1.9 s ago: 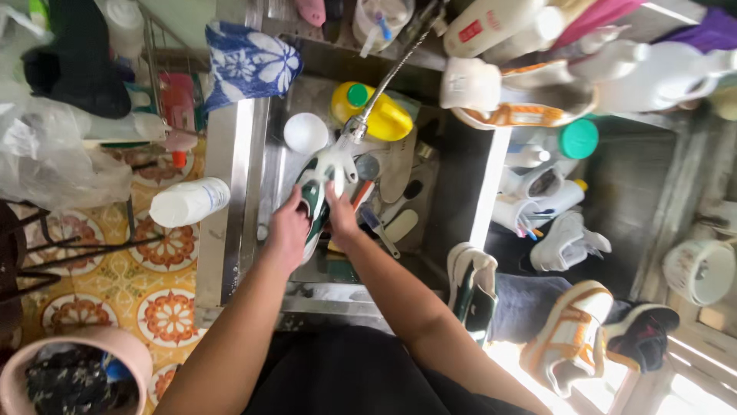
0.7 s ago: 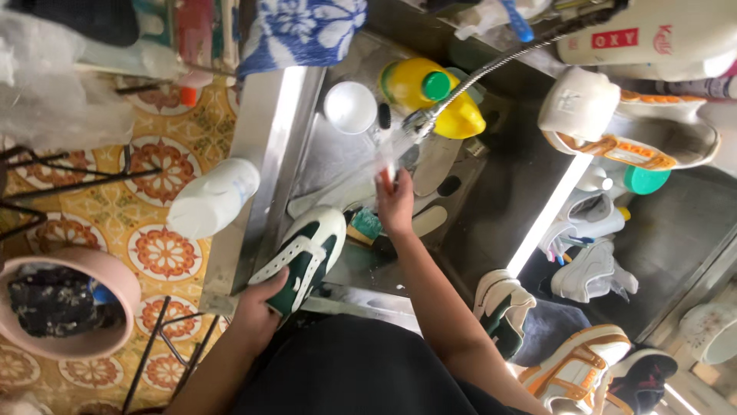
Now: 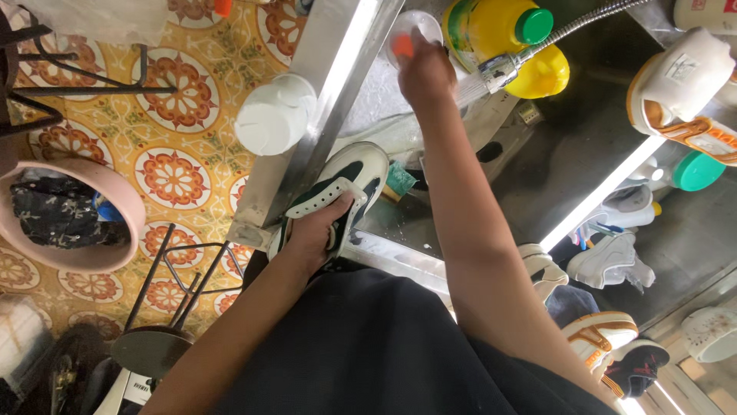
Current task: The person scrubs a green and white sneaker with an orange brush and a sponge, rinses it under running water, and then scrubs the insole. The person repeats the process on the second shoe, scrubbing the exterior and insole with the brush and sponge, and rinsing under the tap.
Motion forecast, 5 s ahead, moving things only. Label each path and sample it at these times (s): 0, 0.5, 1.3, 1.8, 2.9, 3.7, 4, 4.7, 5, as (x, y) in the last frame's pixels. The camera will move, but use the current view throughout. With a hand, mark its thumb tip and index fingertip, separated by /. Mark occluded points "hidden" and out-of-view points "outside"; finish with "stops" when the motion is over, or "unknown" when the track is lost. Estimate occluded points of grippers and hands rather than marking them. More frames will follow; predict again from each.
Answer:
green and white sneaker: (334, 202) (322, 192) (330, 181) (331, 181) (335, 188) (341, 187) (339, 191) (344, 198) (347, 195)
orange scrub brush: (403, 46) (380, 184) (363, 185) (354, 190) (330, 201) (411, 170) (411, 184) (417, 196) (446, 186)
left hand: (347, 197)/(351, 190) (350, 196)/(352, 185) (346, 198)/(339, 200) (347, 198)/(342, 193) (351, 201)/(345, 198) (354, 199)/(354, 186) (353, 202)/(357, 185) stops
right hand: (401, 58)/(411, 33) (376, 199)/(392, 159) (352, 202)/(357, 172) (351, 201)/(357, 176) (353, 204)/(353, 184) (396, 192)/(407, 177) (397, 197)/(415, 180) (406, 203)/(431, 185) (430, 191)/(446, 178)

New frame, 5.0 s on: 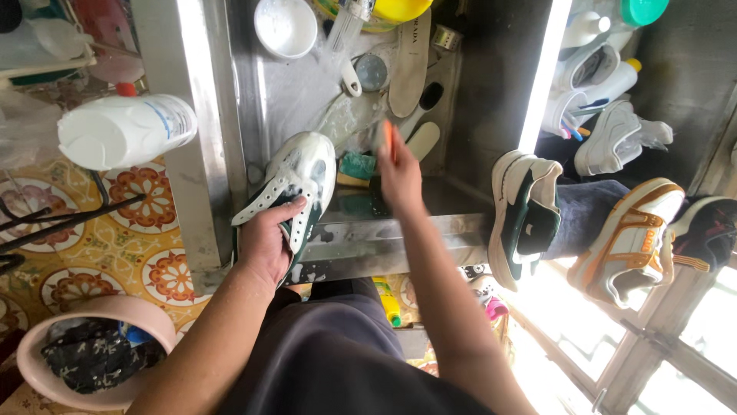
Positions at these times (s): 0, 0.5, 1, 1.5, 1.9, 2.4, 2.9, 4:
green and white sneaker: (288, 198) (285, 193) (283, 197) (285, 199) (287, 196) (299, 201) (290, 206) (347, 376)
yellow and green sponge: (356, 169) (355, 150) (354, 132) (319, 73) (296, 60) (332, 93) (381, 137) (602, 389)
left hand: (301, 203)/(299, 186) (299, 199)/(298, 180) (302, 198)/(305, 186) (303, 199)/(307, 189) (306, 193)/(313, 188) (323, 197)/(334, 200) (328, 224)/(329, 222) (428, 397)/(447, 349)
right hand: (374, 153)/(385, 133) (340, 191)/(339, 170) (351, 120)/(340, 114) (317, 62)/(309, 53) (292, 72)/(298, 45) (288, 48)/(289, 37) (379, 134)/(382, 121) (536, 357)/(559, 367)

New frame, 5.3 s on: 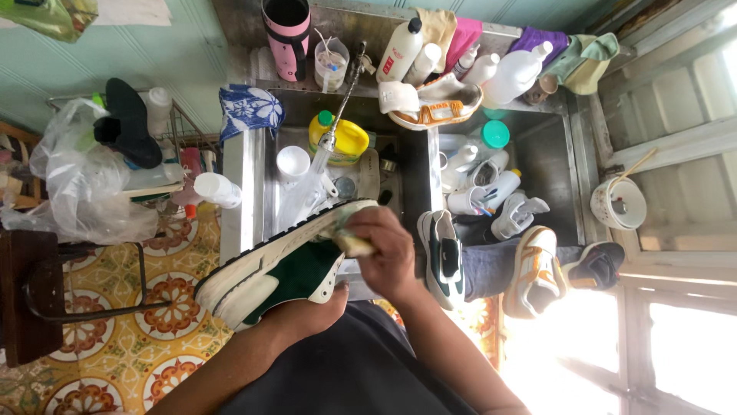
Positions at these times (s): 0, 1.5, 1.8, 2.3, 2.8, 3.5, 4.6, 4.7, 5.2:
green and white sneaker: (288, 265) (323, 259) (326, 256) (333, 258) (327, 263) (324, 267) (345, 260) (348, 258) (337, 257)
yellow and green sponge: (351, 240) (399, 225) (409, 222) (406, 222) (391, 241) (395, 253) (395, 273) (417, 240) (401, 275)
left hand: (342, 288)/(343, 252) (342, 291)/(344, 262) (341, 292)/(344, 261) (340, 295)/(346, 250) (341, 297)/(347, 251) (341, 305)/(349, 261) (319, 307)/(335, 256) (316, 299)/(337, 257) (312, 277)/(335, 255)
right hand: (369, 230)/(366, 222) (381, 231)/(390, 228) (387, 225)/(393, 224) (395, 225)/(395, 222) (388, 233)/(390, 219) (403, 231)/(406, 224) (389, 245)/(403, 242) stops

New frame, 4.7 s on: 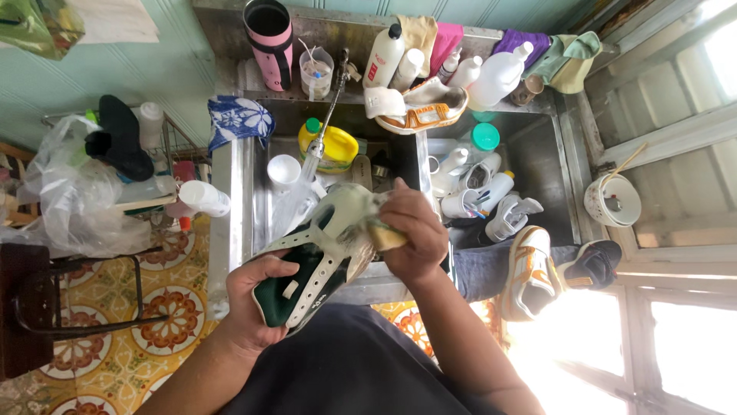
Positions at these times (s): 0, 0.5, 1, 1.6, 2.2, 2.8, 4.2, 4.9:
green and white sneaker: (317, 254) (309, 255) (311, 247) (309, 229) (297, 239) (302, 252) (305, 242) (313, 244)
yellow and green sponge: (383, 234) (369, 269) (362, 253) (336, 266) (339, 252) (348, 256) (353, 269) (400, 239)
left hand: (282, 294)/(308, 254) (283, 274)/(307, 252) (272, 261)/(301, 242) (279, 265)/(298, 240) (308, 279)/(324, 239) (325, 284)/(342, 259) (350, 330)/(366, 257) (374, 364)/(366, 240)
right hand: (356, 238)/(370, 233) (358, 236)/(371, 234) (344, 243)/(360, 240) (332, 253)/(345, 245) (334, 244)/(341, 236) (344, 246)/(344, 235) (340, 271)/(345, 260) (371, 232)/(387, 229)

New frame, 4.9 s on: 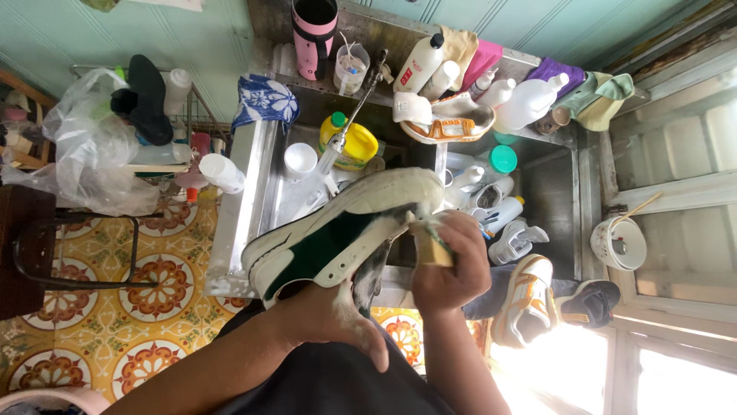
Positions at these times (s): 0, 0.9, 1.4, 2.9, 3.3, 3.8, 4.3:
green and white sneaker: (340, 233) (334, 229) (319, 238) (320, 228) (344, 211) (335, 221) (339, 221)
yellow and green sponge: (430, 243) (373, 259) (336, 268) (385, 233) (383, 232) (383, 239) (370, 229)
left hand: (385, 365)/(393, 238) (389, 345)/(394, 279) (393, 338)/(396, 299) (357, 324)/(373, 239) (323, 243)/(357, 220) (328, 271)/(340, 234) (331, 276)/(338, 248)
right hand: (400, 230)/(418, 231) (376, 252)/(383, 259) (356, 274)/(360, 261) (400, 239)/(395, 242) (382, 237)/(396, 222) (392, 233)/(393, 230) (381, 236)/(379, 227)

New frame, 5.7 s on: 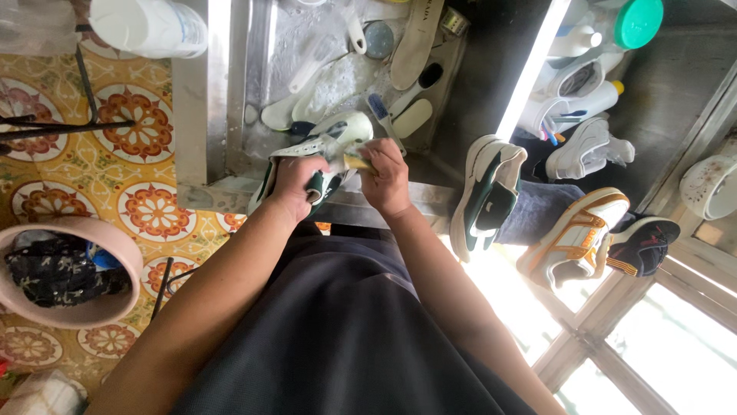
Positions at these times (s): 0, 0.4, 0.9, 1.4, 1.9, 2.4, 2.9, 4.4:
green and white sneaker: (317, 152) (326, 156) (330, 149) (332, 153) (333, 154) (334, 154) (331, 158) (330, 148)
yellow and green sponge: (357, 161) (351, 162) (325, 195) (322, 195) (351, 172) (317, 207) (343, 168) hidden
left hand: (325, 164)/(322, 159) (311, 143)/(328, 143) (307, 125)/(341, 136) (305, 126)/(340, 140) (299, 125)/(337, 136) (299, 125)/(338, 137) (302, 127)/(338, 137) (299, 115)/(334, 130)
right hand: (365, 166)/(361, 153) (353, 178)/(351, 172) (342, 195)/(336, 180) (343, 189)/(339, 175) (349, 190)/(339, 174) (342, 195)/(336, 185) (359, 173)/(350, 165) (376, 132)/(389, 123)

